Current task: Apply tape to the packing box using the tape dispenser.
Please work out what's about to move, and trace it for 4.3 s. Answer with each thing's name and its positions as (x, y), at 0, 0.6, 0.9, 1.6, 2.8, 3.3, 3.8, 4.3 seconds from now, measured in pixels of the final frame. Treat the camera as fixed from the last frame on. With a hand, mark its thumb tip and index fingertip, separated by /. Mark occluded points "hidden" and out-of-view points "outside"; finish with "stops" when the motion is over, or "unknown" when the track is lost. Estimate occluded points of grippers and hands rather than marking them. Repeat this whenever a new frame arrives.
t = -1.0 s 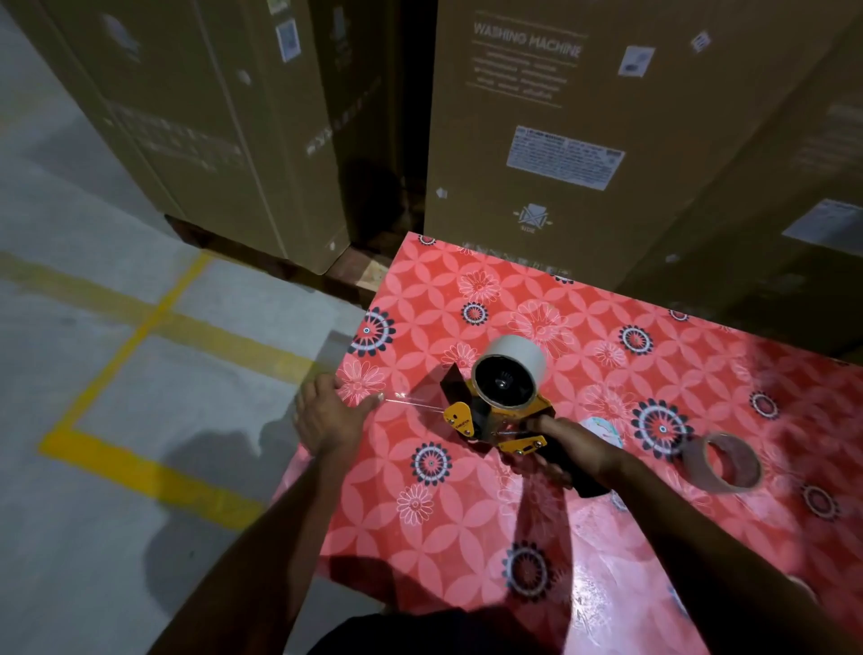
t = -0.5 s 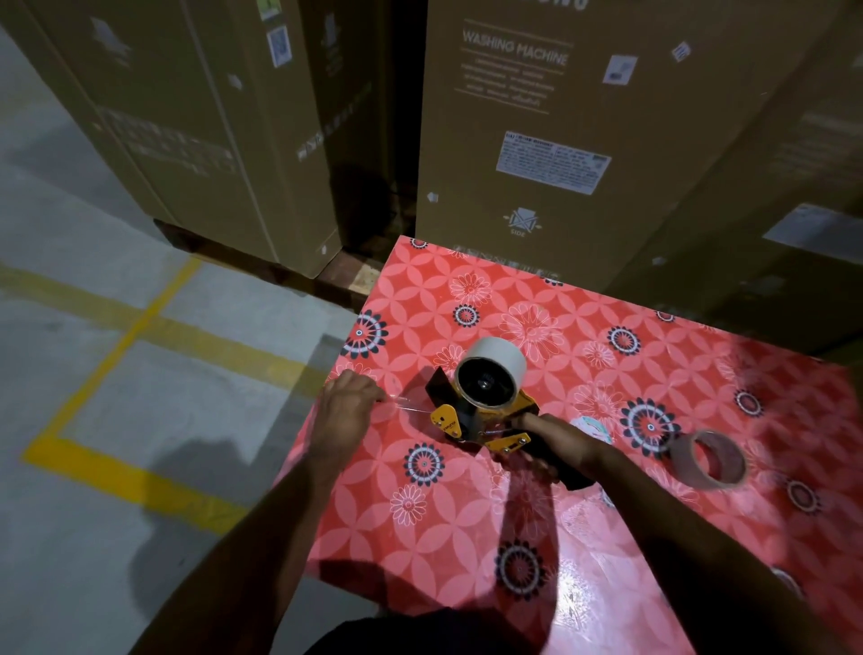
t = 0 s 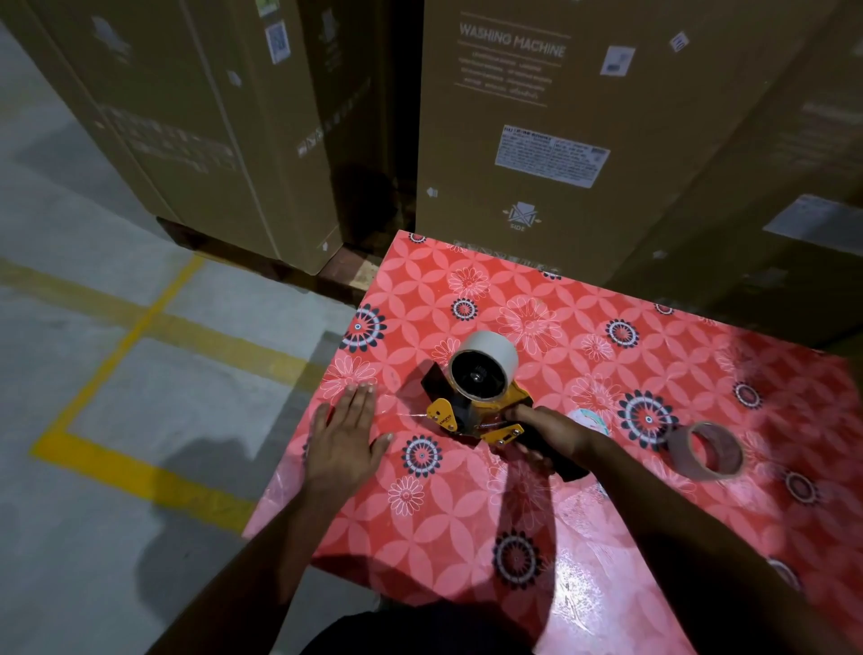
yellow and black tape dispenser with tape roll: (485, 401) (511, 413) (537, 421) (600, 446) (631, 460) (639, 415) (652, 442) (639, 442)
left hand: (389, 428)/(368, 391) (407, 424)/(387, 381) (414, 434)/(395, 392) (478, 465)/(462, 416) (522, 484)/(490, 416) (489, 489)/(459, 410) (490, 488)/(460, 408) (497, 487)/(467, 416)
right hand: (506, 413)/(512, 452) (527, 423)/(542, 456) (555, 431)/(576, 471) (623, 458)/(634, 500) (663, 468)/(654, 465) (658, 440)/(687, 383) (640, 440)/(621, 473) (635, 442)/(605, 471)

